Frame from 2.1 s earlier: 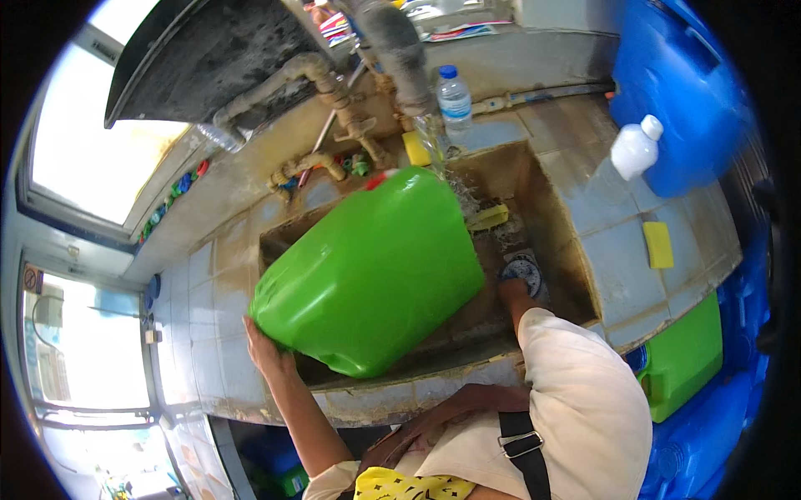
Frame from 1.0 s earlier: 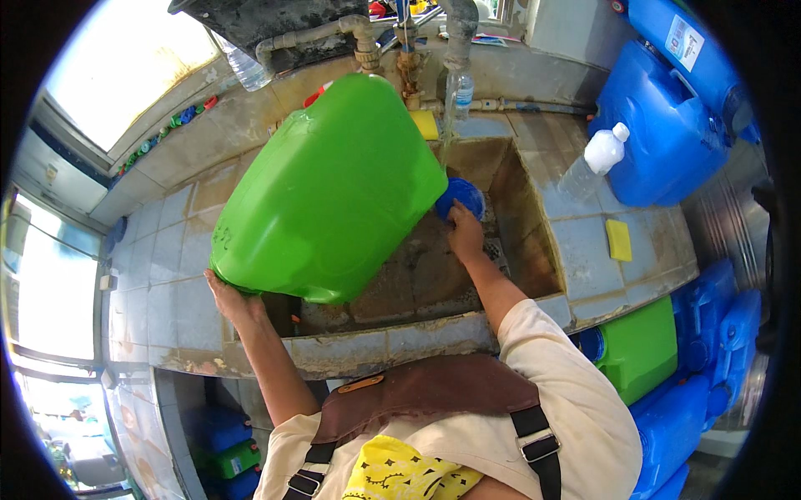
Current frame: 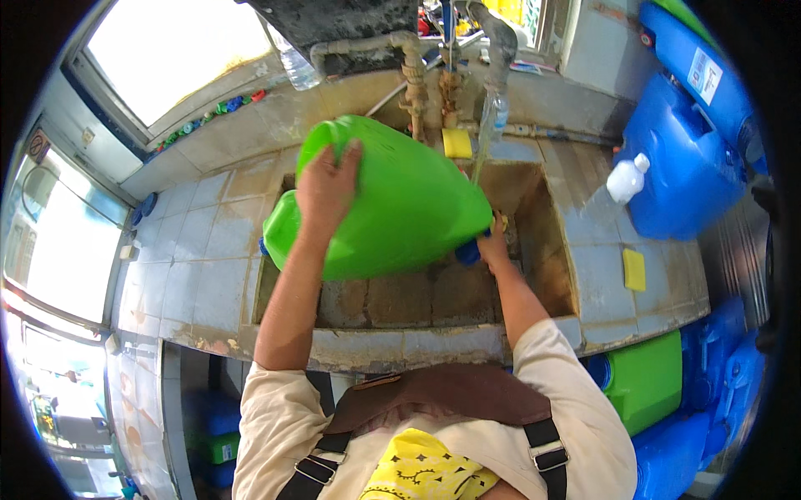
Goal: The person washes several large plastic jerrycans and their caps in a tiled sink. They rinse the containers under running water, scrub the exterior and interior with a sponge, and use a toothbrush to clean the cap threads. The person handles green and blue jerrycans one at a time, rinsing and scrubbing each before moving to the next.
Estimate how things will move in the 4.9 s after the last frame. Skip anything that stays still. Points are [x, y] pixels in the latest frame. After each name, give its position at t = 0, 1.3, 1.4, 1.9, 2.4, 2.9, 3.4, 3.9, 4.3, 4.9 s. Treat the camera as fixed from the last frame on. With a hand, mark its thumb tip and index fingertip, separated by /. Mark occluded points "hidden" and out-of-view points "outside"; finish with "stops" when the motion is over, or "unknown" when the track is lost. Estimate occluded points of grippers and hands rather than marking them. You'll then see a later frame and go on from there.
green jerrycan: [382, 203] [435, 211] [403, 204] [293, 173] [265, 163] [301, 136] [298, 129] [298, 129] [269, 116] [268, 138]
large plain dark blue cap: [471, 249] [500, 275] [488, 271] [460, 263] [460, 266] [469, 261] [474, 259] [479, 255] [475, 254] [471, 259]
left hand: [358, 141]/[345, 156] [459, 191]/[450, 168] [470, 204]/[462, 180] [412, 233]/[412, 209] [389, 209]/[391, 188] [412, 215]/[417, 200] [412, 206]/[419, 195] [417, 205]/[422, 191] [393, 202]/[395, 185] [388, 210]/[389, 190]
right hand: [477, 224]/[490, 217] [506, 248]/[514, 239] [490, 258]/[511, 240] [469, 278]/[466, 266] [471, 272]/[468, 256] [468, 254]/[485, 244] [478, 245]/[484, 242] [490, 241]/[490, 239] [486, 241]/[487, 240] [480, 246]/[487, 245]

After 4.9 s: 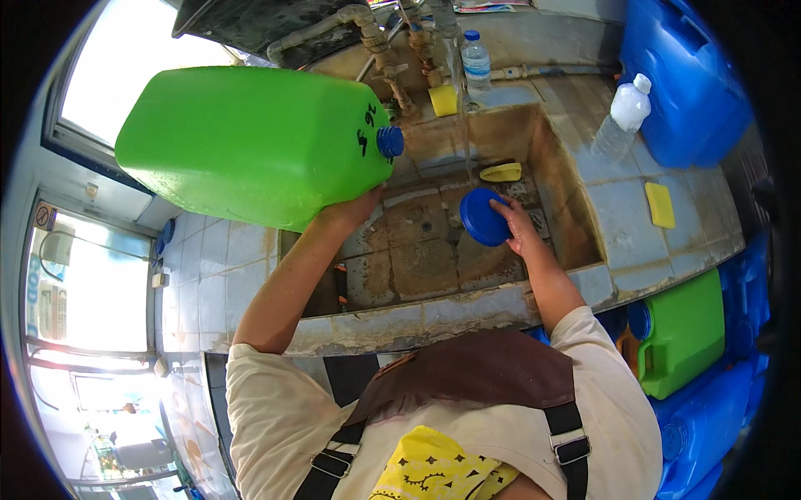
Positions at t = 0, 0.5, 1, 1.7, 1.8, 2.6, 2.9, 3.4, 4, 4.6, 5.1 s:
green jerrycan: [253, 144] [255, 143] [263, 143] [195, 194] [192, 193] [213, 149] stops
large plain dark blue cap: [486, 216] [485, 217] [429, 160] [153, 134] [146, 138] [172, 109] hidden hidden hidden [173, 107] [173, 107]
blue jerrycan: hidden hidden hidden hidden hidden hidden [701, 430] [701, 430] [691, 433] [704, 301] [443, 210]
large blue cap with black writing: hidden hidden hidden hidden hidden hidden hidden [671, 436] [664, 401] hidden [391, 132]
left hand: [382, 184]/[379, 163] [397, 177]/[394, 155] [370, 135]/[363, 112] [149, 139]/[158, 136] [136, 147]/[147, 142] [154, 130]/[159, 146] [168, 160]/[160, 162] [332, 260]/[331, 257] [610, 405]/[615, 400] [596, 338]/[592, 218] [395, 180]/[393, 150]
right hand: [490, 201]/[500, 198] [493, 199]/[498, 197] [446, 143]/[446, 126] [445, 205]/[441, 162] [466, 212]/[464, 180] [505, 263]/[506, 258] [591, 279]/[604, 270] [646, 431]/[655, 446] [647, 434]/[652, 445] outside/[699, 468] [429, 177]/[458, 173]

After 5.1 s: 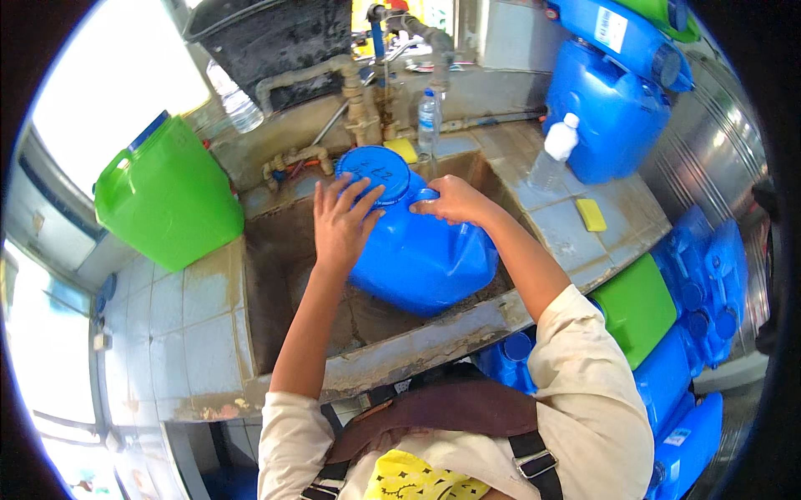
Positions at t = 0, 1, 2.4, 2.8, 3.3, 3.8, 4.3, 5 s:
blue jerrycan: [419, 244] [408, 255] [415, 253] [414, 252] [405, 256] [404, 257] [404, 254] [419, 255]
large blue cap with black writing: [372, 175] [357, 216] [367, 201] [368, 199] [364, 210] [365, 215] [366, 201] [354, 201]
small blue cap: hidden [492, 217] [491, 225] [491, 227] [490, 235] [495, 237] hidden hidden
thin blue plastic strip: hidden [223, 131] [329, 204] [329, 205] [393, 185] [330, 67] outside hidden
left hand: [377, 219]/[381, 189] [229, 140]/[234, 135] [354, 238]/[328, 209] [344, 235]/[328, 209] [383, 197]/[383, 193] [382, 198]/[380, 196] outside [342, 225]/[330, 218]
right hand: [411, 213]/[430, 210] [406, 237]/[416, 227] [413, 228]/[419, 218] [414, 227]/[418, 219] [402, 233]/[406, 228] [403, 236]/[401, 231] [398, 233]/[406, 222] [338, 224]/[348, 178]

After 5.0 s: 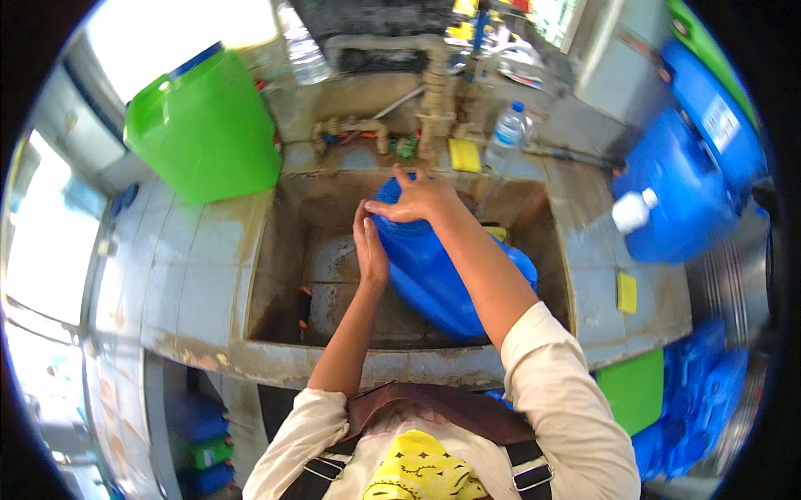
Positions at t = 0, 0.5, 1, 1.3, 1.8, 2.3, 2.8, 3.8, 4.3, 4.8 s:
blue jerrycan: [448, 269] [476, 251] [472, 250] [474, 251] [456, 260] [468, 246] stops
large blue cap with black writing: [400, 200] [404, 209] [441, 208] [437, 210] [430, 206] [424, 201] [424, 201] [435, 207] [430, 201] [428, 201]
left hand: [380, 218]/[370, 202] [390, 217]/[395, 207] [441, 248]/[471, 199] [463, 206]/[433, 180] [326, 215]/[318, 205] [295, 233]/[290, 232] [257, 207]/[256, 207] [403, 240]/[451, 179] [440, 232]/[443, 168] outside
right hand: [376, 217]/[402, 169] [427, 242]/[399, 196] [480, 230]/[489, 203] [478, 221]/[491, 195] [377, 235]/[374, 213] [282, 440]/[260, 426] outside/[232, 492] outside unknown

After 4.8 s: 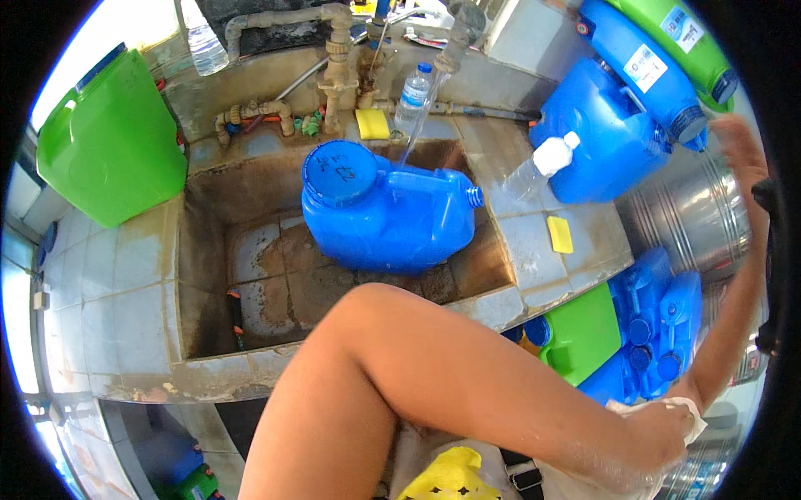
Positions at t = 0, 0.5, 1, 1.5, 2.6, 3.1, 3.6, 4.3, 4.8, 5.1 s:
blue jerrycan: [390, 212] [390, 212] [390, 212] [384, 210] [363, 205] [362, 206] [362, 206] [362, 205] [354, 205] [354, 205]
large blue cap with black writing: [339, 171] [339, 171] [349, 167] [334, 157] hidden [335, 294] stops
small blue cap: [474, 196] [474, 196] hidden hidden [445, 190] [446, 190] [448, 188] [452, 193] [522, 236] [522, 236]
clear soap bottle with white foam: [542, 165] [542, 165] [542, 165] [542, 165] [542, 165] [542, 165] [542, 165] [542, 165] [542, 165] [545, 186]
left hand: [665, 455]/[672, 445] [565, 478]/[574, 470] [339, 212]/[362, 149] [350, 195]/[330, 129] [407, 178]/[391, 172] [406, 164]/[389, 172] [409, 163]/[392, 172] [406, 162]/[381, 179] [542, 174]/[531, 134] [541, 194]/[562, 181]
right hand: [726, 149]/[724, 139] [458, 364]/[451, 356] [438, 201]/[444, 176] [420, 195]/[432, 175] [432, 187]/[439, 179] [451, 185]/[444, 189] [440, 191]/[439, 182] [448, 205]/[442, 187] [542, 232]/[552, 218] [574, 231]/[575, 222]

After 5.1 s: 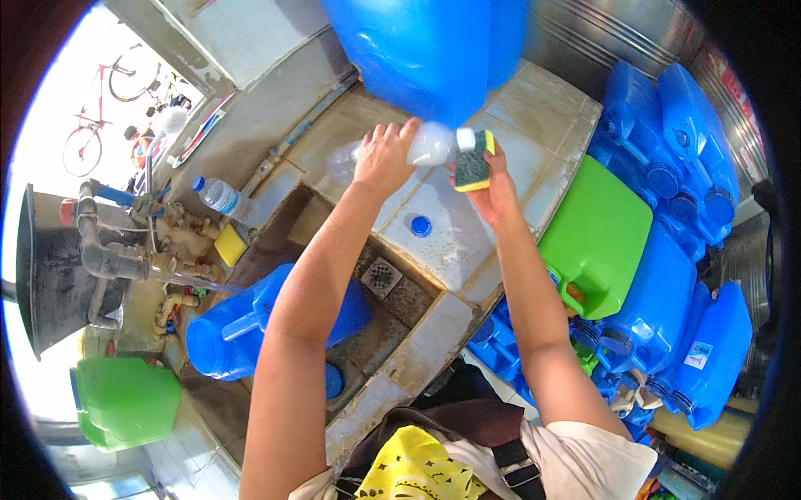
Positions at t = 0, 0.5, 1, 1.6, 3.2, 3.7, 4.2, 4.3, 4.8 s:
blue jerrycan: [269, 321] [269, 321] [269, 321] [284, 318] [275, 304] [263, 322] [268, 317] [264, 316] [303, 313]
clear soap bottle with white foam: [400, 150] [369, 144] [378, 152] [386, 142] stops
yellow and green sponge: [473, 161] [461, 162] [389, 252] [223, 332] [308, 308] [267, 335] [234, 358] [249, 399] [347, 322]
left hand: [409, 158]/[416, 122] [393, 149]/[408, 118] [376, 188]/[354, 158] [220, 327]/[235, 337] [259, 282]/[255, 271] [196, 279]/[215, 263] [243, 291]/[239, 287] [246, 286]/[238, 283] [292, 287]/[292, 290]
right hand: [486, 155]/[484, 140] [467, 151]/[468, 138] [394, 236]/[386, 226] [238, 326]/[239, 314] [316, 302]/[308, 285] [225, 318]/[221, 310] [253, 362]/[224, 352] [274, 389]/[246, 387] [370, 318]/[357, 297]

